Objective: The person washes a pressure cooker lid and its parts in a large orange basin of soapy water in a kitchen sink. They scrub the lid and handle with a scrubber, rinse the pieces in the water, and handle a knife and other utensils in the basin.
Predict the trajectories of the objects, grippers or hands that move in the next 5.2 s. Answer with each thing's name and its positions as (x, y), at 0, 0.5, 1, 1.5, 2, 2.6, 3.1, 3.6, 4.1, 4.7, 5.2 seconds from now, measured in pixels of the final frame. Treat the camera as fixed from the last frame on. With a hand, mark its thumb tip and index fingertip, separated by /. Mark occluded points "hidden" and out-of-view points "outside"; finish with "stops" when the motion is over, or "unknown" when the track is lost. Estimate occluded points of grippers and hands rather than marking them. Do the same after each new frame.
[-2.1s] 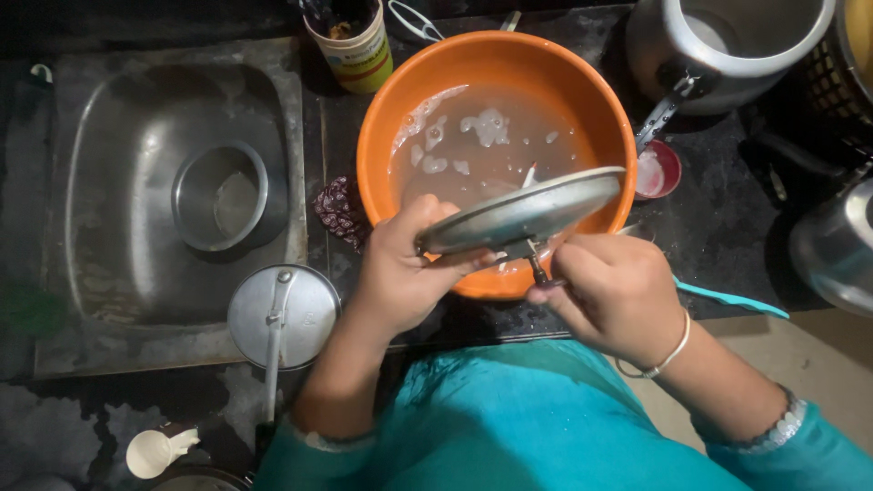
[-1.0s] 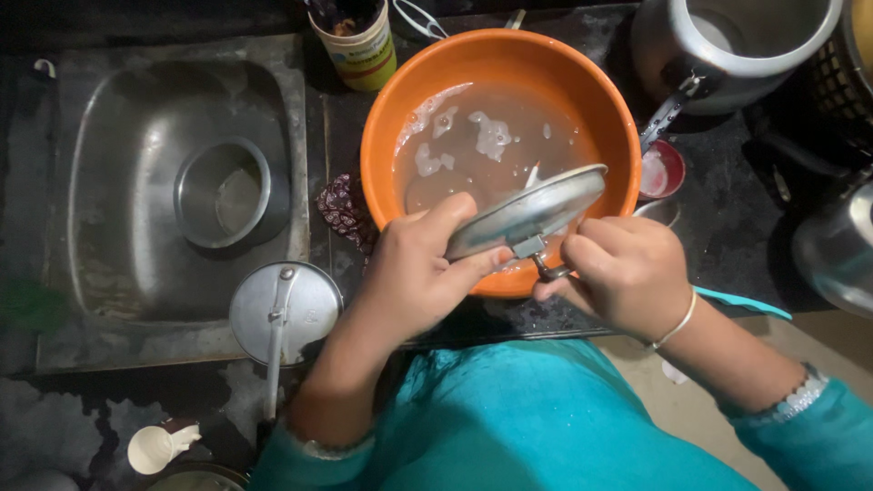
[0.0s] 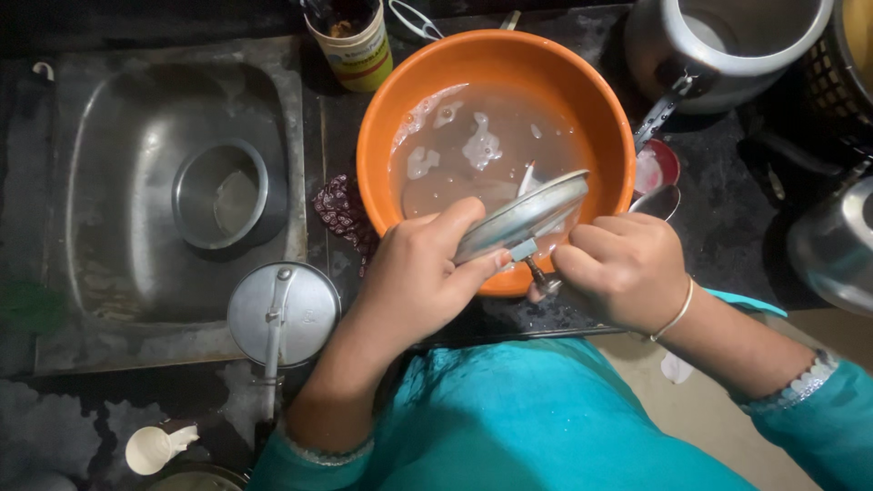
pressure cooker lid with black handle: (521, 220) (523, 221) (523, 222) (527, 217) (531, 214) (526, 209) (521, 209) (507, 204) (510, 213) (535, 188) (545, 194)
steel spoon: (644, 209) (647, 209) (647, 208) (644, 215) (651, 218) (642, 223) (569, 243) (560, 222) (537, 244) (631, 233) (650, 227)
left hand: (506, 254)/(481, 232) (507, 257)/(482, 233) (509, 258)/(478, 238) (512, 253)/(497, 229) (512, 257)/(501, 240) (506, 261)/(497, 230) (504, 259)/(497, 225) (509, 248)/(493, 220) (504, 225)/(500, 215) (500, 226)/(492, 213) (513, 237)/(501, 228)
right hand: (537, 282)/(574, 261) (537, 286)/(570, 260) (535, 290)/(573, 258) (543, 287)/(573, 255) (548, 286)/(590, 262) (547, 285)/(590, 261) (548, 275)/(567, 262) (537, 233)/(538, 250) (520, 261)/(541, 259) (547, 272)/(568, 236) (550, 271)/(577, 237)

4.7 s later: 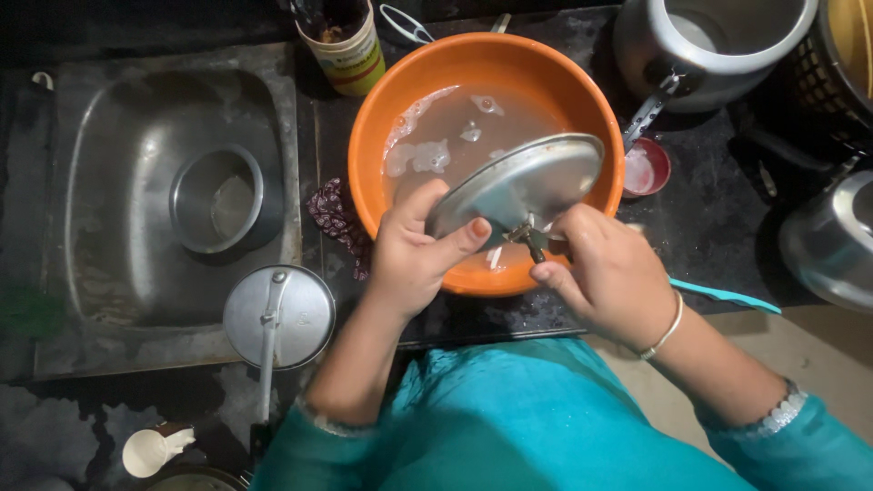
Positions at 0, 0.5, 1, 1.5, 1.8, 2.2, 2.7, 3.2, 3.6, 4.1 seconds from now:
pressure cooker lid with black handle: (517, 188) (526, 195) (532, 195) (526, 192) (522, 190) (456, 174) (436, 139) (458, 115) (475, 131) (474, 136)
steel spoon: (614, 232) (631, 225) (640, 212) (656, 196) (654, 192) (550, 217) (655, 227) stops
left hand: (483, 227)/(475, 215) (496, 238)/(484, 229) (503, 239)/(485, 233) (502, 234)/(486, 232) (499, 231)/(486, 223) (455, 202)/(449, 199) (440, 146)/(427, 150) (470, 131)/(445, 115) (491, 154)/(469, 158) (487, 154)/(464, 164)
right hand: (532, 272)/(553, 236) (534, 271)/(562, 236) (537, 273)/(571, 244) (537, 267)/(580, 241) (533, 263)/(574, 237) (541, 230)/(573, 229) (654, 241)/(658, 238) (643, 215)/(643, 208) (535, 191)/(531, 173) (535, 183)/(539, 164)

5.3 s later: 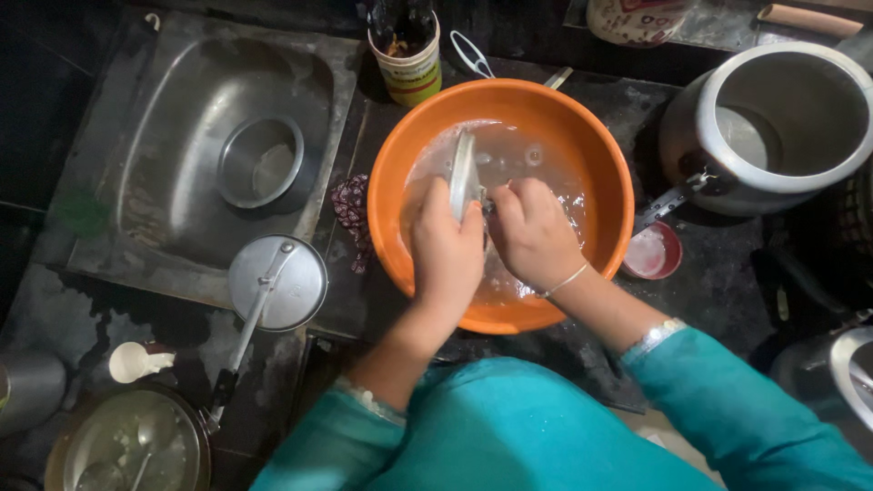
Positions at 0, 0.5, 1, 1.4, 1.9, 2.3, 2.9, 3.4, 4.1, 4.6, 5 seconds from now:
pressure cooker lid with black handle: (464, 177) (455, 179) (443, 176) (440, 173) (444, 176) (463, 174) (472, 182) (473, 179) (464, 175) (467, 173) (458, 174)
steel wool scrubber: (494, 218) (491, 251) (491, 253) (473, 214) (533, 249) (532, 249) (502, 210) (501, 212) (542, 253) (495, 217) (501, 252)
left hand: (476, 203)/(457, 204) (466, 205)/(443, 214) (453, 200)/(432, 209) (450, 195)/(429, 208) (456, 200)/(435, 210) (474, 202)/(454, 210) (479, 209)/(459, 220) (479, 209)/(461, 216) (474, 200)/(452, 212) (476, 200)/(454, 209) (468, 198)/(447, 209)
right hand: (494, 220)/(493, 193) (487, 205)/(495, 201) (478, 192)/(478, 207) (474, 207)/(479, 196) (525, 186)/(518, 200) (528, 206)/(530, 200) (499, 217)/(503, 204) (499, 220)/(504, 207) (531, 194)/(546, 184) (491, 214)/(500, 192) (488, 188)/(495, 201)

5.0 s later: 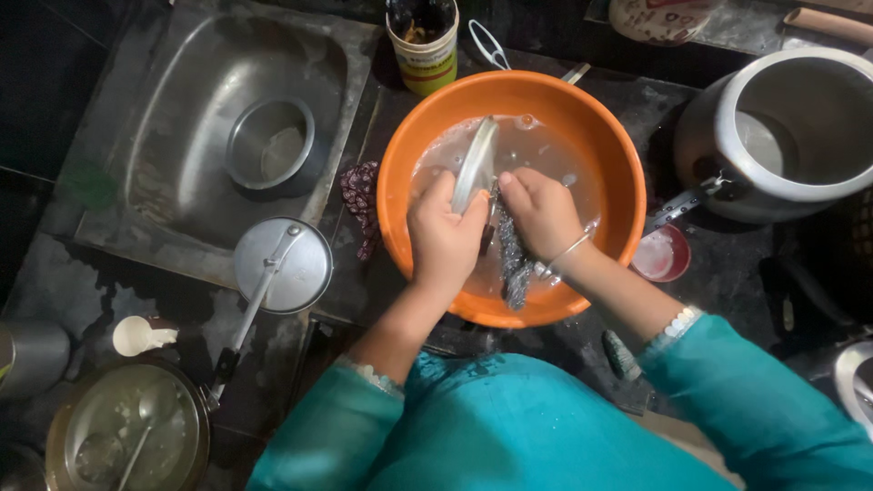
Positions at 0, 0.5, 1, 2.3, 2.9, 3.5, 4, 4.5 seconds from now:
steel wool scrubber: (513, 248) (490, 244) (486, 237) (658, 247) (650, 249) (562, 207) (503, 196) (502, 204)
left hand: (483, 191)/(462, 201) (481, 188)/(454, 201) (479, 183)/(454, 194) (484, 180)/(476, 138) (485, 186)/(467, 191) (493, 187)/(469, 190) (481, 188)/(460, 190) (477, 186)/(456, 187)
right hand: (503, 183)/(508, 196) (506, 175)/(506, 193) (506, 166)/(503, 182) (661, 255)/(671, 238) (660, 261)/(654, 244) (577, 221)/(561, 192) (500, 204)/(503, 188) (506, 204)/(511, 198)

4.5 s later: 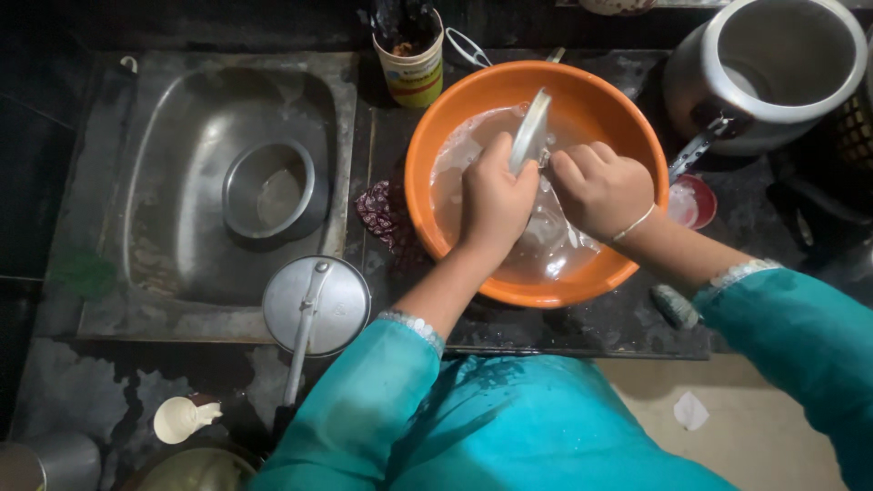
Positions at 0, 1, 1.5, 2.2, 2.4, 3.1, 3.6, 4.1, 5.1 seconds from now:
pressure cooker lid with black handle: (531, 135) (514, 126) (509, 124) (505, 131) (500, 131) (492, 136) (508, 135) (495, 128) (484, 125)
steel wool scrubber: (552, 175) (539, 149) (535, 157) (542, 200) (533, 160) (572, 239) (537, 170) (525, 156) (512, 155)
left hand: (531, 161)/(511, 166) (517, 154)/(500, 155) (510, 152)/(504, 124) (506, 158)/(493, 151) (505, 160)/(495, 151) (495, 166)/(472, 178) (508, 164)/(488, 175) (500, 158)/(479, 172) (487, 157)/(478, 133)
right hand: (557, 173)/(561, 166) (542, 162)/(546, 154) (539, 164)/(542, 155) (525, 163)/(531, 168) (532, 170)/(533, 158) (553, 203)/(548, 214) (537, 173)/(539, 157) (523, 157)/(528, 154) (509, 156)/(520, 157)

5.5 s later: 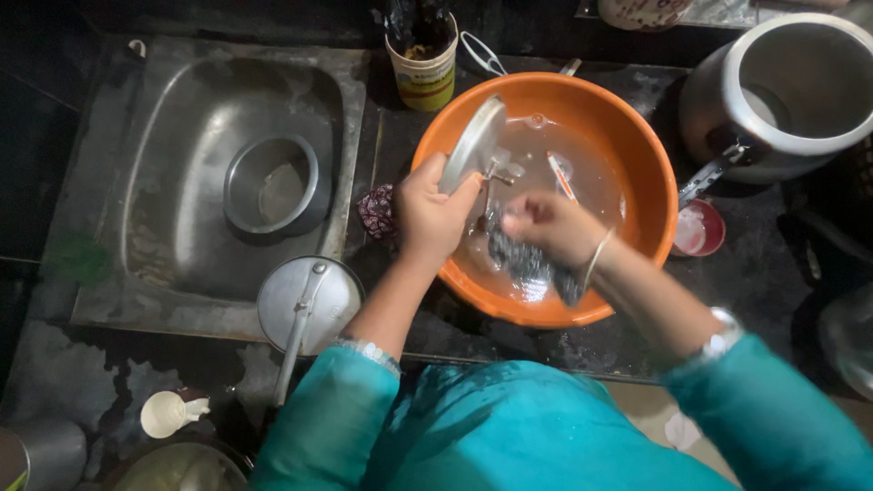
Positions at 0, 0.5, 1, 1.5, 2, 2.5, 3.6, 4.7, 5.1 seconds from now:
pressure cooker lid with black handle: (473, 147) (503, 179) (472, 245) (488, 226) (489, 226) (485, 224) (513, 198) (466, 213) (468, 214)
steel wool scrubber: (525, 254) (532, 248) (508, 264) (514, 281) (514, 283) (511, 280) (569, 238) (500, 246) (495, 266)
left hand: (481, 173)/(470, 162) (503, 212)/(495, 203) (488, 211)/(483, 206) (495, 229)/(477, 231) (493, 234)/(476, 235) (490, 234)/(472, 239) (499, 228)/(488, 187) (474, 213)/(460, 244) (473, 209)/(463, 238)
right hand: (507, 217)/(509, 217) (532, 221)/(526, 216) (506, 259)/(507, 246) (505, 249)/(508, 255) (504, 258)/(501, 259) (498, 254)/(497, 261) (551, 214)/(543, 201) (500, 262)/(496, 232) (486, 249)/(491, 248)

